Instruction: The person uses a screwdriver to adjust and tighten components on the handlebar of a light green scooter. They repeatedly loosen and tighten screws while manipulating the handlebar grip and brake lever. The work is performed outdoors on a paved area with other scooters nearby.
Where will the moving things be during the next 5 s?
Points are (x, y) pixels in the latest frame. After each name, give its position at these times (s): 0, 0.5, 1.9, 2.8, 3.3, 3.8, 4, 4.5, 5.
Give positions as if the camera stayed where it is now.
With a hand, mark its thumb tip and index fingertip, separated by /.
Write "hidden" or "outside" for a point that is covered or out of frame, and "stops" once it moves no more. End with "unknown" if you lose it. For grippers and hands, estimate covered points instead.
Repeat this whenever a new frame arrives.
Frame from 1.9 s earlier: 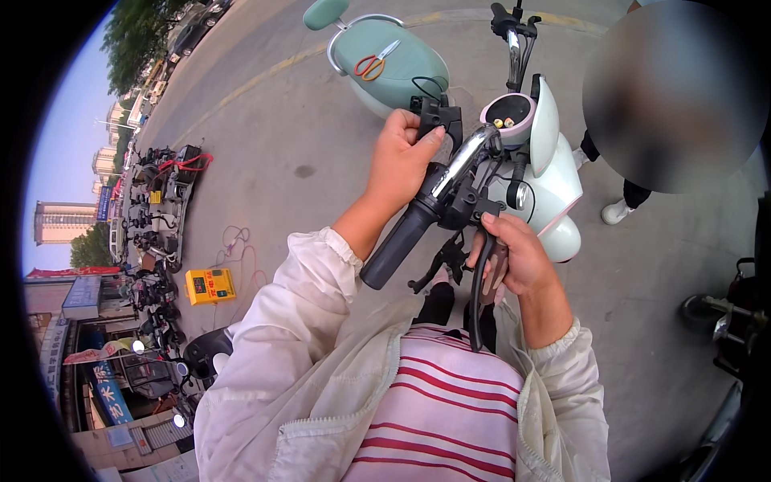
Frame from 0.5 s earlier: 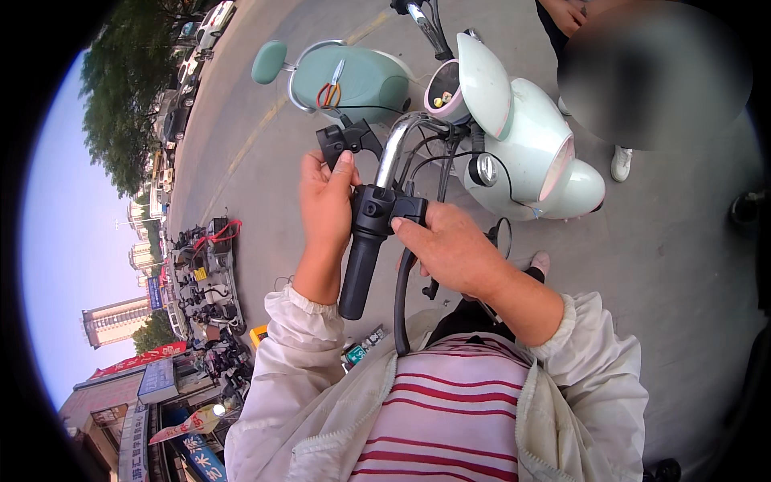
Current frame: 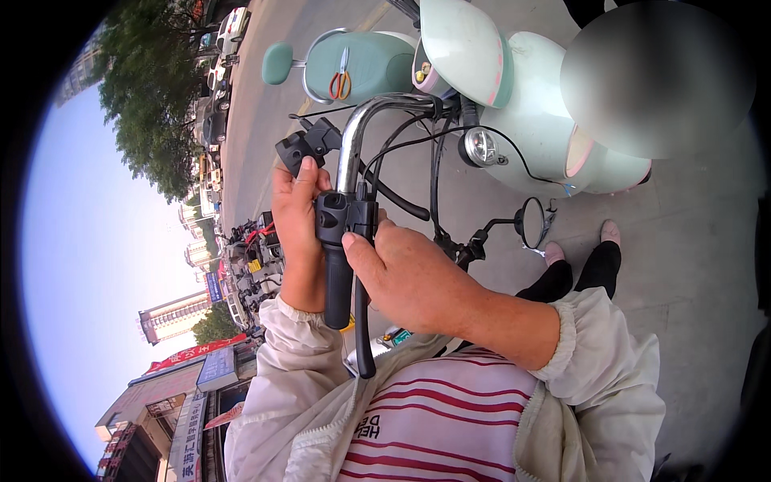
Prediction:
black brake lever assembly with wire: (308, 145) (302, 155) (262, 252) (295, 300) (302, 283) (301, 210) (304, 166) (338, 138) (341, 160)
black brake lever assembly with wire: (353, 218) (339, 229) (404, 216) (424, 164) (449, 148) (464, 210) (451, 219) (467, 257) (597, 421)
brown-handled screwdriver: hidden hidden (460, 288) (507, 250) (540, 231) (527, 272) (514, 291) (494, 339) (553, 405)
left hand: (307, 159)/(310, 158) (301, 170)/(302, 165) (269, 259)/(267, 249) (319, 317)/(303, 312) (318, 301)/(306, 294) (311, 230)/(302, 221) (314, 186)/(307, 178) (331, 147)/(332, 141) (333, 168)/(336, 163)
right hand: (351, 239)/(381, 252) (335, 261)/(377, 247) (401, 227)/(411, 258) (436, 164)/(433, 197) (473, 127)/(466, 167) (497, 175)/(492, 206) (504, 200)/(501, 244) (543, 283)/(517, 284) (601, 418)/(601, 388)

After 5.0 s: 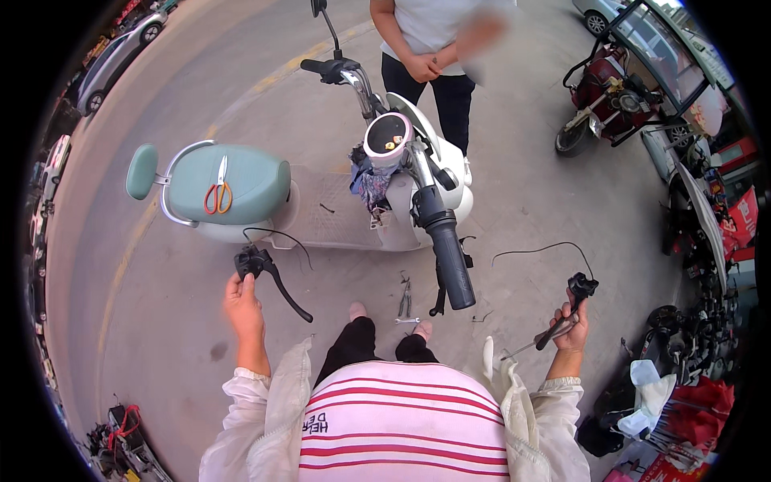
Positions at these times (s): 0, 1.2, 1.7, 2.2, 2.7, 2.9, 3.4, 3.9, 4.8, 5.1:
black brake lever assembly with wire: (254, 263) (203, 256) (214, 243) (336, 274) (543, 284) (524, 229) (452, 214) (438, 217) stops
black brake lever assembly with wire: (582, 287) (236, 169) stops
brown-handled screwdriver: (551, 334) (282, 190) (273, 183) (254, 178) stops
left hand: (247, 274)/(246, 270) (199, 268)/(201, 263) (209, 255)/(211, 251) (280, 247)/(287, 250) (364, 194)/(389, 214) (384, 189)/(407, 206) (398, 193)/(421, 211) (403, 201)/(411, 213) (388, 210)/(401, 217) (404, 206)/(403, 214)
right hand: (579, 299)/(561, 292) (261, 147)/(274, 164) (266, 164)/(286, 152) (339, 272)/(342, 277) (552, 284)/(542, 295) (540, 224)/(527, 238) (459, 201)/(456, 219) (440, 211)/(442, 228) (441, 209)/(434, 228) (437, 214)/(434, 230)

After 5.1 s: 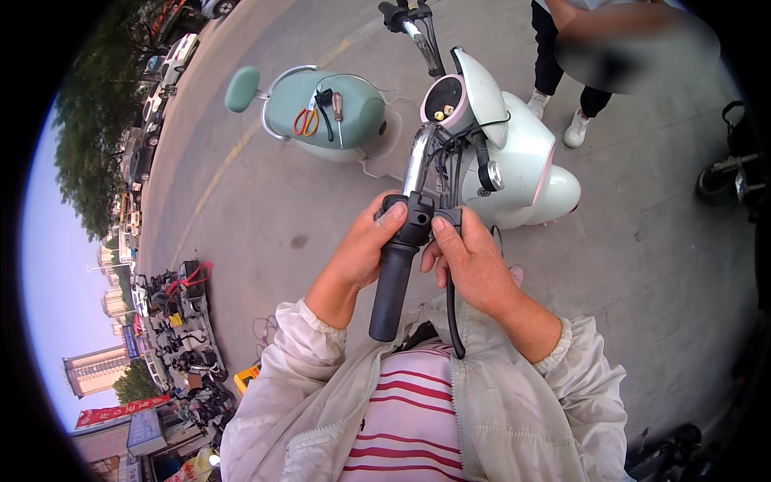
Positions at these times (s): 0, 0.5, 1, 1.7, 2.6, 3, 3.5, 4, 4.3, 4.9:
black brake lever assembly with wire: (436, 221) (429, 223) (429, 223) (410, 233) (625, 329) (403, 321) (247, 212) (289, 105) (317, 103) (297, 95)
brown-handled screwdriver: (339, 111) (339, 111) (339, 111) (339, 111) (339, 111) (339, 111) (339, 111) (361, 111) (361, 113) (313, 122)
left hand: (394, 199)/(417, 200) (393, 217)/(411, 203) (404, 221)/(409, 200) (363, 225)/(404, 206) (345, 220)/(388, 228) (338, 307)/(356, 312) (247, 212)/(253, 209) (290, 106)/(285, 113) (321, 106)/(316, 102) (305, 110)/(316, 104)
right hand: (436, 218)/(437, 231) (463, 205)/(433, 227) (431, 220)/(421, 221) (421, 262)/(416, 219) (622, 337)/(629, 328) (411, 325)/(417, 311) (272, 226)/(266, 202) (366, 117)/(378, 110) (366, 122)/(377, 118) (316, 129)/(326, 123)

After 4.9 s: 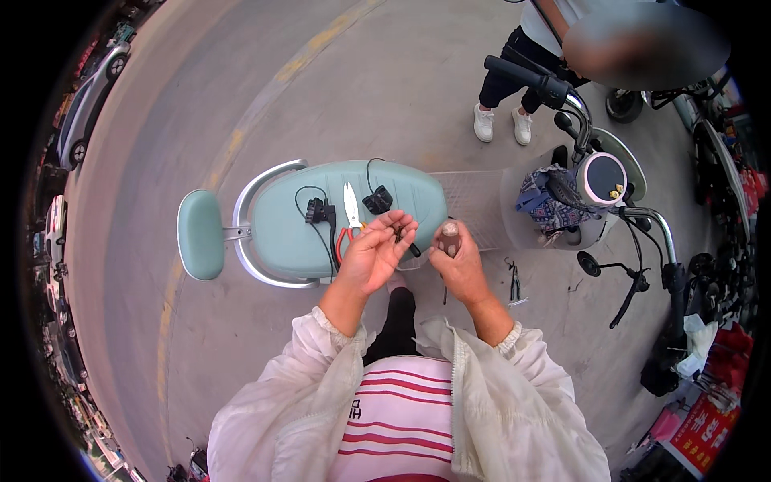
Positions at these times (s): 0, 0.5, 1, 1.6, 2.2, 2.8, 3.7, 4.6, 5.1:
black brake lever assembly with wire: (378, 201) (378, 201) (378, 201) (487, 266) (664, 353) (671, 275) (663, 260) (657, 271) (652, 274)
brown-handled screwdriver: (448, 242) (440, 292) (461, 287) (577, 392) (659, 387) (680, 280) (669, 255) (660, 256) (667, 249)
small black screw: (396, 231) (417, 251) (433, 267) (564, 378) (651, 368) hidden hidden hidden (654, 259)
left hand: (388, 228)/(401, 214) (424, 251)/(446, 267) (424, 236)/(433, 248) (477, 271)/(481, 285) (643, 356)/(637, 363) (655, 289)/(648, 291) (619, 314)/(608, 296) (653, 279)/(630, 271) (651, 283)/(631, 272)
right hand: (432, 249)/(437, 235) (433, 292)/(437, 278) (446, 284)/(452, 272) (565, 376)/(569, 377) (652, 371)/(654, 368) (666, 280)/(662, 279) (657, 255)/(651, 257) (654, 267)/(644, 267) (656, 257)/(654, 254)

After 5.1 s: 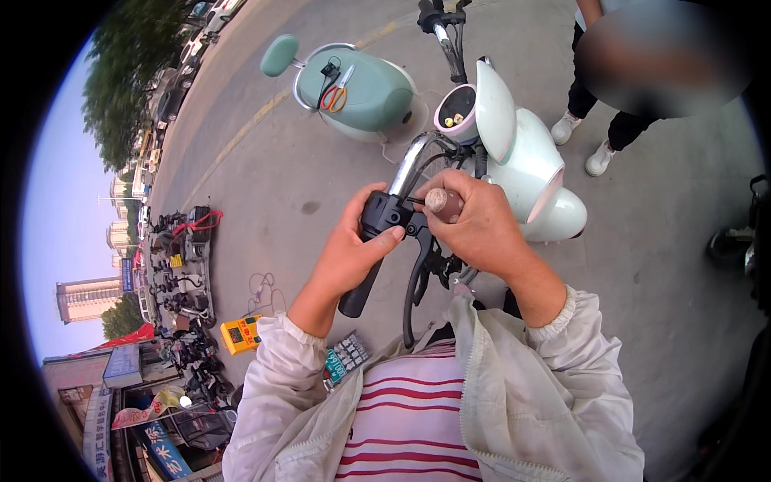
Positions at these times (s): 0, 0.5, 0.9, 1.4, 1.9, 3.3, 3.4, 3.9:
brown-handled screwdriver: (445, 208) (449, 205) (445, 206) (443, 200) (439, 198) (522, 243) (517, 242) (513, 243)
left hand: (400, 231)/(385, 187) (401, 225)/(390, 190) (404, 229)/(395, 190) (403, 229)/(395, 190) (400, 228)/(392, 192) (384, 213)/(385, 186) stops
right hand: (432, 212)/(428, 201) (424, 212)/(426, 200) (424, 212)/(433, 203) (427, 209)/(431, 193) (417, 210)/(426, 197) (558, 255)/(555, 227) (545, 258)/(547, 232) (536, 266)/(542, 236)

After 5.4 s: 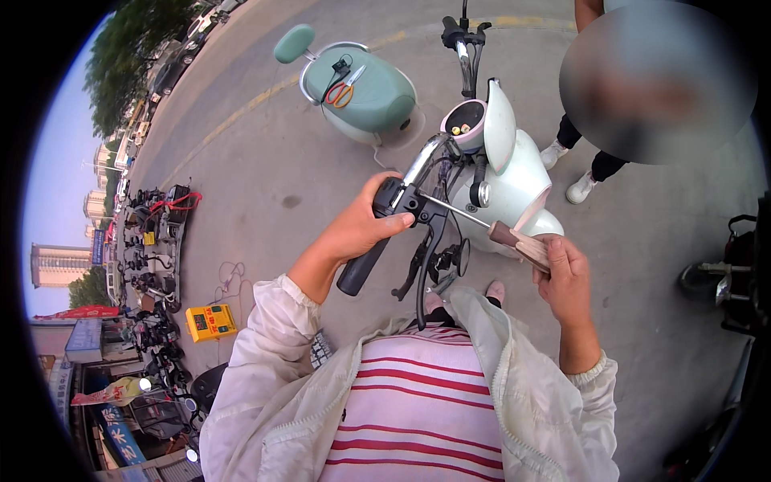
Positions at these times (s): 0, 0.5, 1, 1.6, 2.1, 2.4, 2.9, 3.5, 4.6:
black brake lever assembly with wire: (424, 211) (426, 209) (425, 209) (428, 210) (432, 210) (430, 211) (430, 212) (435, 200) (437, 197)
left hand: (411, 215)/(401, 179) (410, 212)/(404, 179) (410, 209)/(402, 181) (414, 212)/(409, 181) (419, 211)/(411, 184) (418, 212)/(410, 183) (417, 211)/(409, 182) (424, 201)/(410, 169) (421, 204)/(407, 164)
right hand: (544, 243)/(535, 240) (547, 246)/(537, 237) (538, 244)/(538, 231) (543, 231)/(522, 255) (547, 236)/(534, 234) (554, 228)/(534, 229) (532, 249)/(533, 239) (527, 249)/(537, 228) (536, 264)/(539, 225)

